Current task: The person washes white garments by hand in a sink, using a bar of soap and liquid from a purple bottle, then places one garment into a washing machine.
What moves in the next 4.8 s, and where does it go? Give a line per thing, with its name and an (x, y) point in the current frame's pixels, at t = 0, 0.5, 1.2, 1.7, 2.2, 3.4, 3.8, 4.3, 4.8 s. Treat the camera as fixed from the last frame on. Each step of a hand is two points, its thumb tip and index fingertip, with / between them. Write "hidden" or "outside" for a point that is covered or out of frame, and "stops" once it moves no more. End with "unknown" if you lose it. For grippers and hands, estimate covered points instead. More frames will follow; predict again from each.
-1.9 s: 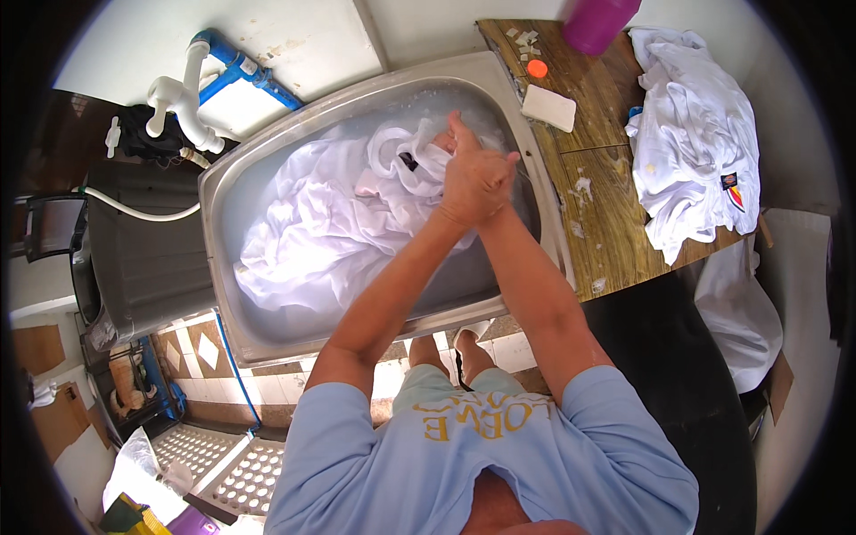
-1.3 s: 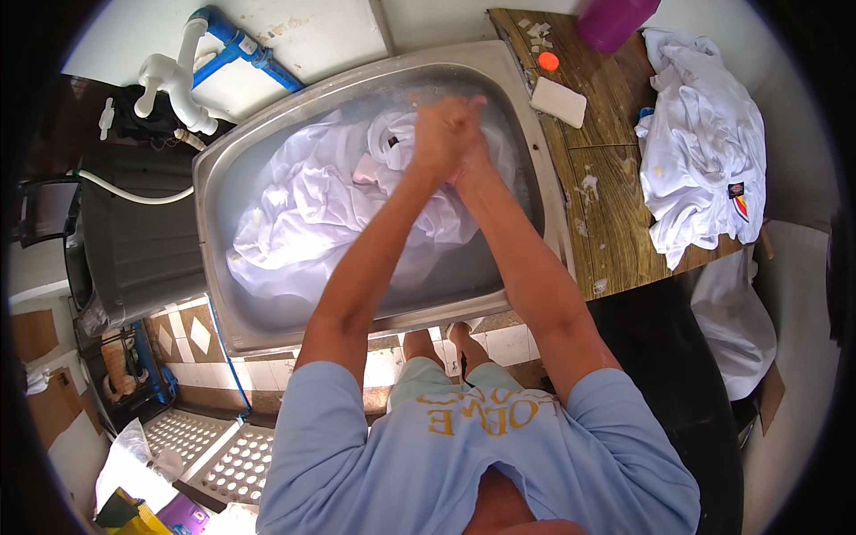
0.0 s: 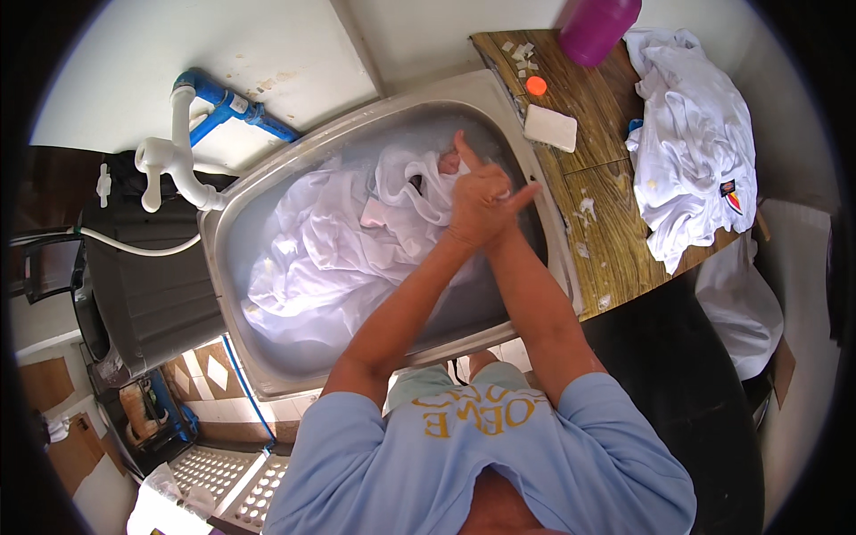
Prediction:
white sleeveless shirt with colorful logo: (401, 207) (406, 220) (393, 210) (424, 203) (419, 209) (421, 229) (414, 239) (413, 223) (414, 214)
left hand: (521, 175)/(498, 191) (450, 134)/(440, 150) (502, 162)/(478, 182) (427, 118)/(413, 140) (401, 148)/(403, 149) (374, 142)/(404, 168) (442, 136)/(429, 161) (355, 136)/(367, 170) (395, 148)/(387, 163)
right hand: (473, 155)/(454, 155) (453, 129)/(433, 141) (474, 142)/(457, 156) (491, 137)/(482, 152) (457, 142)/(458, 144) (449, 123)/(454, 159) (438, 135)/(417, 154) (458, 116)/(462, 157) (439, 122)/(450, 149)

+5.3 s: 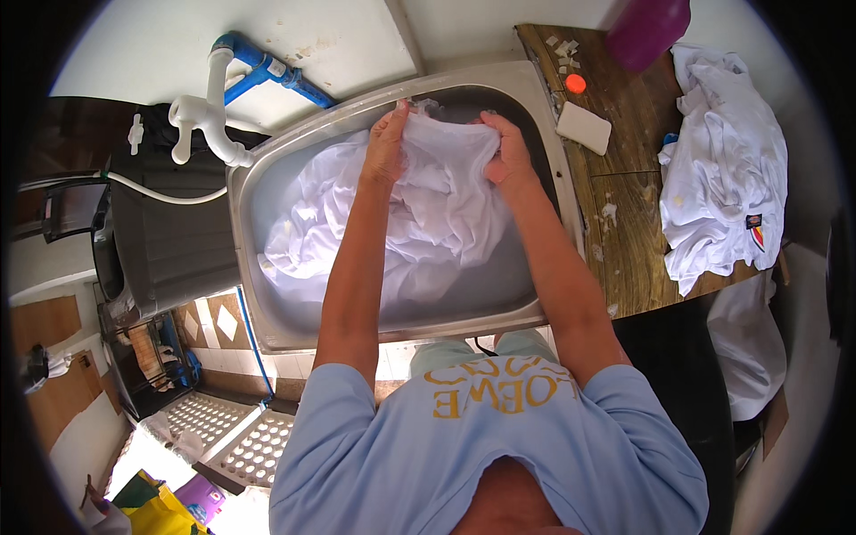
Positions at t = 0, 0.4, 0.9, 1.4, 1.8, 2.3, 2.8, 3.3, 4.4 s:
white sleeveless shirt with colorful logo: (441, 185) (444, 199) (444, 201) (436, 192) (443, 195) (449, 188) (471, 155) (432, 212) (440, 240)
left hand: (416, 104)/(433, 120) (498, 130)/(484, 148) (472, 109)/(461, 130) (388, 103)/(405, 134) (405, 105)/(433, 131) (461, 86)/(457, 114) (404, 133)/(404, 133) (395, 240)/(387, 236) (329, 254)/(326, 247)
right hand: (482, 115)/(475, 115) (474, 122)/(460, 125) (476, 111)/(458, 128) (483, 103)/(485, 137) (483, 102)/(484, 136) (467, 124)/(460, 138) outside (551, 196)/(520, 177) (591, 218)/(564, 189)

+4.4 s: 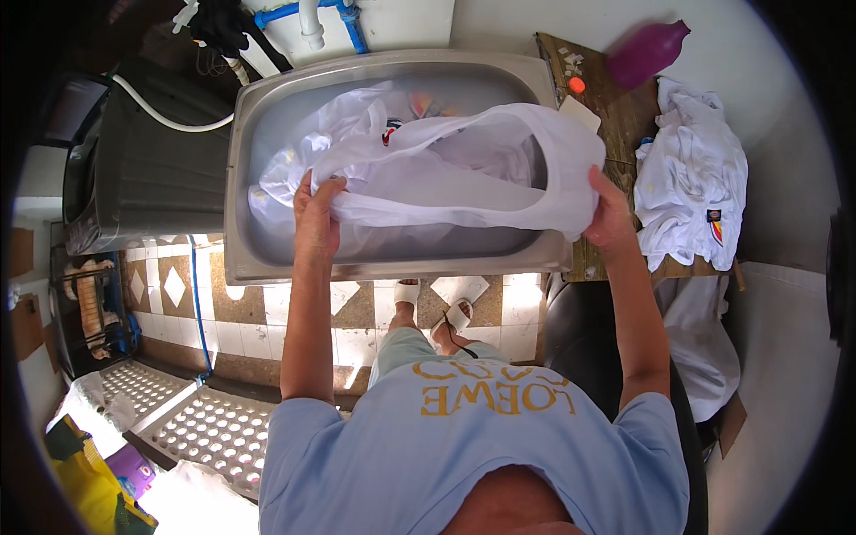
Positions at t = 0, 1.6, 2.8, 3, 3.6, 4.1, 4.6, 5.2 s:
white sleeveless shirt with colorful logo: (455, 171) (525, 79) (473, 153) (458, 152) (461, 159) (470, 145) (477, 139) (479, 140)

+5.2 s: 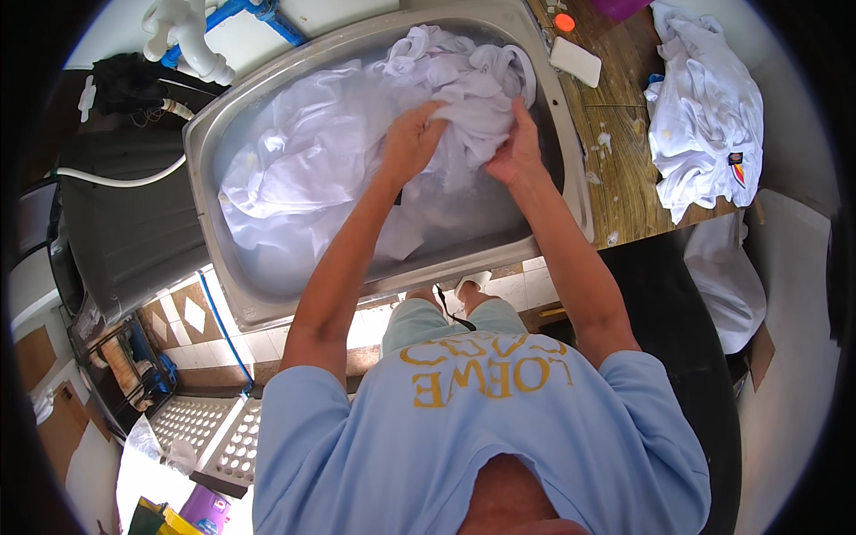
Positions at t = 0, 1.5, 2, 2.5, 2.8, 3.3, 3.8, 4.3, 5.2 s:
white sleeveless shirt with colorful logo: (468, 104) (457, 127) (457, 61) (495, 8) (418, 89) (423, 28) (462, 86) (432, 122) (428, 126)
left hand: (457, 130)/(453, 110) (444, 40)/(438, 44) (437, 97)/(380, 29) (426, 56)/(410, 26) (414, 48)/(414, 4) (459, 129)/(369, 63) (460, 79)/(415, 29) (363, 135)/(370, 101) (389, 111)/(378, 103)
right hand: (508, 95)/(475, 96) (474, 52)/(480, 37) outside unknown

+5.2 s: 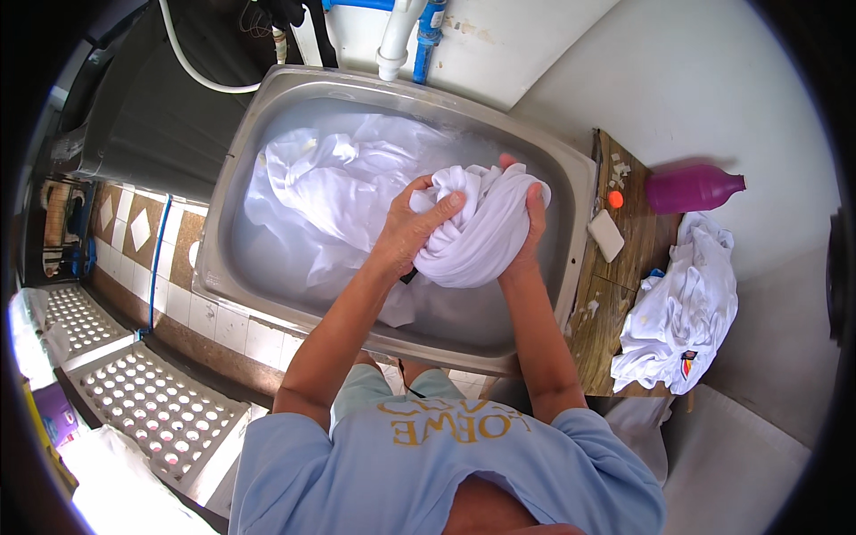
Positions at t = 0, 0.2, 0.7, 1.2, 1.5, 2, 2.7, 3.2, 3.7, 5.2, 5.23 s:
white sleeveless shirt with colorful logo: (479, 225) (486, 220) (497, 229) (489, 239) (490, 224) (126, 228) (54, 288) (45, 269) (32, 249) hidden hidden
left hand: (460, 195)/(450, 180) (478, 203)/(470, 183) (561, 307)/(553, 303) (535, 299)/(540, 293) (523, 283)/(534, 278) (119, 247)/(126, 230) (33, 308)/(34, 309) unknown
right hand: (550, 181)/(505, 170) (547, 179)/(507, 172) (468, 184)/(458, 205) (454, 239)/(460, 231) (453, 224)/(458, 212) (103, 173)/(121, 157) (83, 249)/(75, 236) (66, 218)/(66, 216) (36, 201)/(36, 199) unknown

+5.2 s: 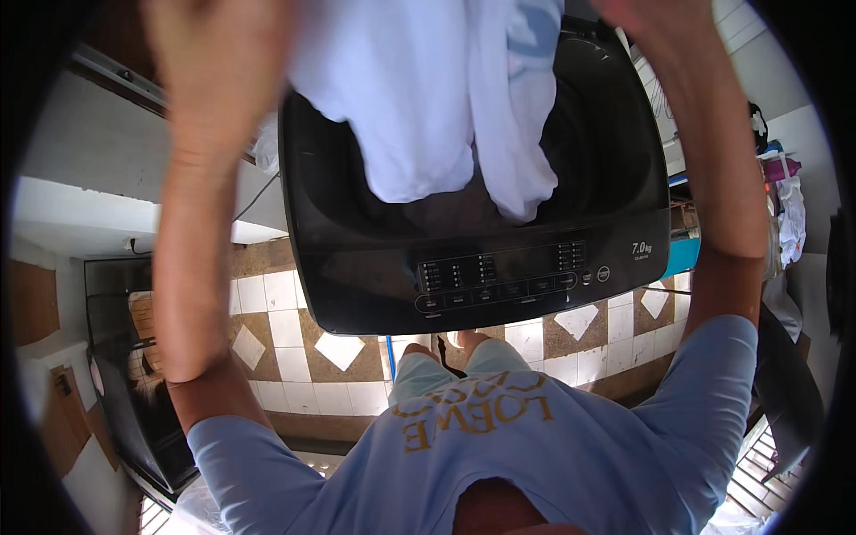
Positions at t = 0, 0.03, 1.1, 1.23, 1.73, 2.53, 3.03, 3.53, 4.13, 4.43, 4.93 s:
white sleeveless shirt with colorful logo: (435, 94) (462, 96) hidden hidden hidden hidden hidden hidden hidden hidden hidden
white garment with yellow stains: (731, 232) (731, 232) (731, 232) (731, 232) (731, 232) (732, 226) (740, 230) (737, 229) (755, 233) (754, 230) (735, 222)
left hand: (438, 59)/outside (433, 81)/(424, 1) (682, 306)/(688, 295) (715, 321)/(716, 312) (728, 234)/(729, 229) (730, 193)/(727, 192) (752, 198)/(750, 196) (732, 210)/(729, 207) (754, 212)/(753, 206) (763, 206)/(762, 189) (745, 188)/(737, 186)
right hand: outside outside (588, 430)/(588, 427) (637, 418)/(638, 414) (705, 365)/(704, 360) (731, 221)/(728, 204) (752, 209)/(741, 198) (755, 210)/(755, 210) (767, 214)/(764, 213) (759, 209)/(755, 213) (748, 191)/(740, 191)

